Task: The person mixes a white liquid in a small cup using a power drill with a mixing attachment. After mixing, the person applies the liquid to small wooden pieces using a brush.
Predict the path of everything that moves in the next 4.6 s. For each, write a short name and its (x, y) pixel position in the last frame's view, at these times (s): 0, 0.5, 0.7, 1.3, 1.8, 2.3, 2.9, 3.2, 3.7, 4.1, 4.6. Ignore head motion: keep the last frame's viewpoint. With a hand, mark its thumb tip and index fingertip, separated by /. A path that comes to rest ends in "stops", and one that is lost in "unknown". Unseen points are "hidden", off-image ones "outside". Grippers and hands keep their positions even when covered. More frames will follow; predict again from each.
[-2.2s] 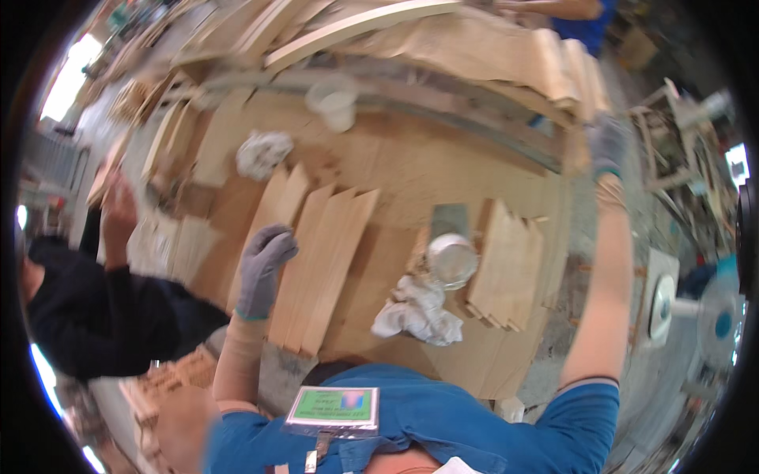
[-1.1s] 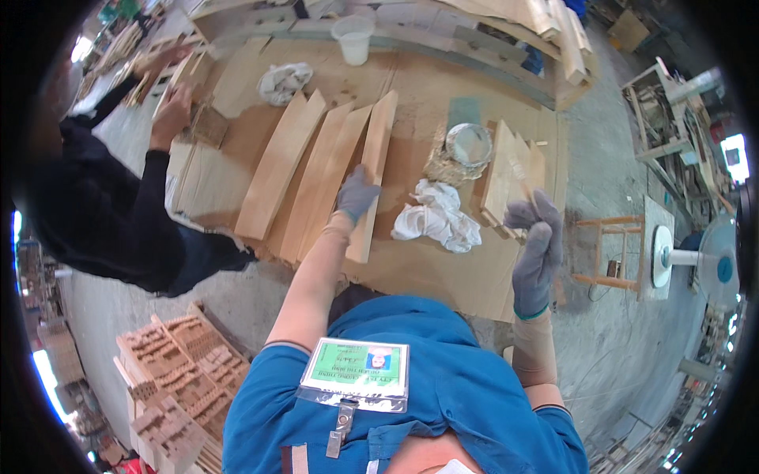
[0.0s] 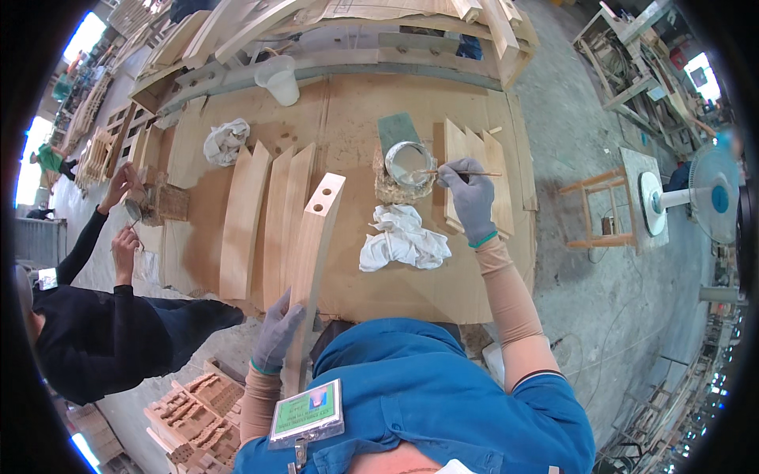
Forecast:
curved wooden piece with two holes: (306, 275) (327, 263) (343, 259) (355, 263) (355, 267) (356, 269) (356, 276) (356, 276) (361, 280) (348, 266) (351, 268)
thin wooden glue brush: (457, 173) (456, 180) (458, 179) (463, 201) (465, 208) (453, 233) (463, 155) (473, 144) (473, 147) (480, 233) (466, 243)
left hand: (303, 306)/(306, 288) (322, 295)/(328, 284) (339, 285)/(342, 271) (347, 298)/(348, 275) (345, 308)/(347, 276) (345, 308)/(348, 279) (344, 316)/(343, 280) (339, 321)/(342, 285) (341, 323)/(344, 287) (337, 312)/(343, 278) (337, 313)/(345, 288)
right hand: (440, 171)/(443, 172) (460, 174)/(458, 173) (463, 171)/(461, 172) (466, 192)/(468, 199) (459, 208)/(470, 207) (455, 231)/(464, 232) (420, 179)/(436, 183) (437, 152)/(454, 164) (436, 159)/(456, 171) (464, 220)/(473, 228) (441, 235)/(465, 244)

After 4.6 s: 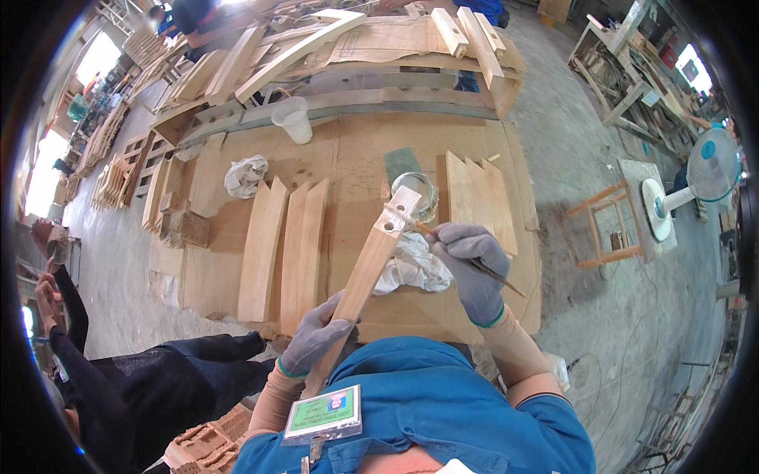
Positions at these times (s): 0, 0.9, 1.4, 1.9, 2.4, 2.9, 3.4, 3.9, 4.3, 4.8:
curved wooden piece with two holes: (362, 281) (364, 281) (363, 270) (353, 205) (444, 51) (449, 31) (442, 38) stops
thin wooden glue brush: (460, 251) (483, 235) (478, 215) (469, 158) (464, 95) (457, 26) (455, 70) (448, 145) (435, 233) (417, 318)
left hand: (349, 321)/(357, 303) (348, 330)/(358, 302) (348, 315)/(356, 290) (346, 239)/(355, 235) (390, 65)/(374, 49) (299, 188)/(290, 179) (296, 261)/(278, 256) (305, 359)/(284, 350) (311, 378)/(296, 362) (293, 371)/(291, 353)
right hand: (438, 247)/(458, 252) (457, 231)/(469, 243) (455, 222)/(470, 235) (462, 185)/(459, 157) (446, 94)/(458, 58) (444, 40)/(443, 27) (465, 126)/(462, 117) (422, 200)/(413, 183) (415, 237)/(404, 226) (417, 315)/(404, 297)

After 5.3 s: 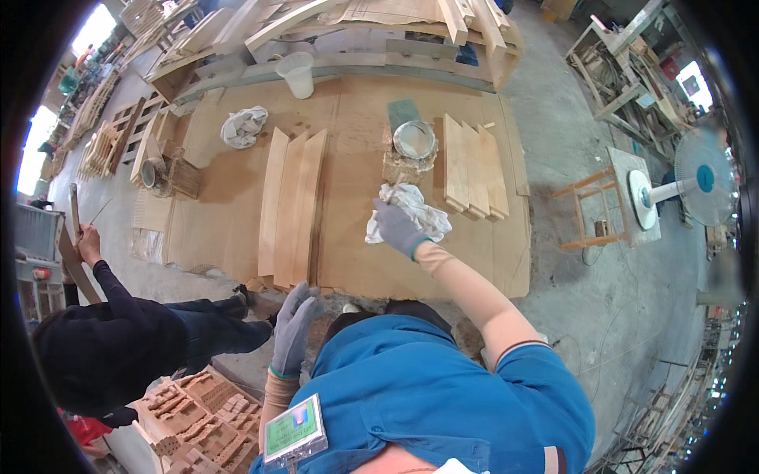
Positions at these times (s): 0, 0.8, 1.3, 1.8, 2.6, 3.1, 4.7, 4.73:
thin wooden glue brush: (385, 209) hidden hidden hidden hidden (368, 199) hidden hidden
left hand: (309, 302)/(308, 284) (361, 286)/(364, 275) (368, 222)/(368, 225) (387, 242)/(389, 235) (435, 294)/(449, 275) (385, 267)/(401, 261) (392, 431)/(391, 430) (393, 433)/(392, 431)
right hand: (379, 216)/(376, 204) (369, 289)/(358, 282) (375, 243)/(368, 223) (422, 278)/(416, 261) (429, 266)/(430, 265) (410, 287)/(419, 275) (394, 293)/(395, 288) (391, 295)/(393, 290)

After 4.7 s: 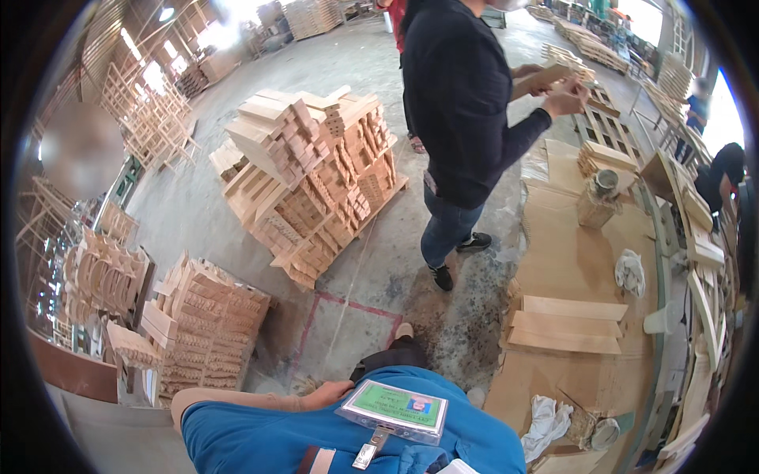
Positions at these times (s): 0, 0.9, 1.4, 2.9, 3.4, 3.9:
black pouch with cable: hidden hidden hidden (391, 75) (401, 66) (362, 62)
left hand: (354, 390)/(352, 388) (284, 254)/(291, 273) (286, 174)/(288, 178) (385, 56)/(388, 49) (397, 39)/(395, 33) (436, 3)/(434, 1)
right hand: (498, 414)/(498, 413) (441, 316)/(438, 325) (412, 188)/(412, 192) (400, 68)/(389, 69) (408, 59)/(398, 63) (368, 57)/(360, 59)

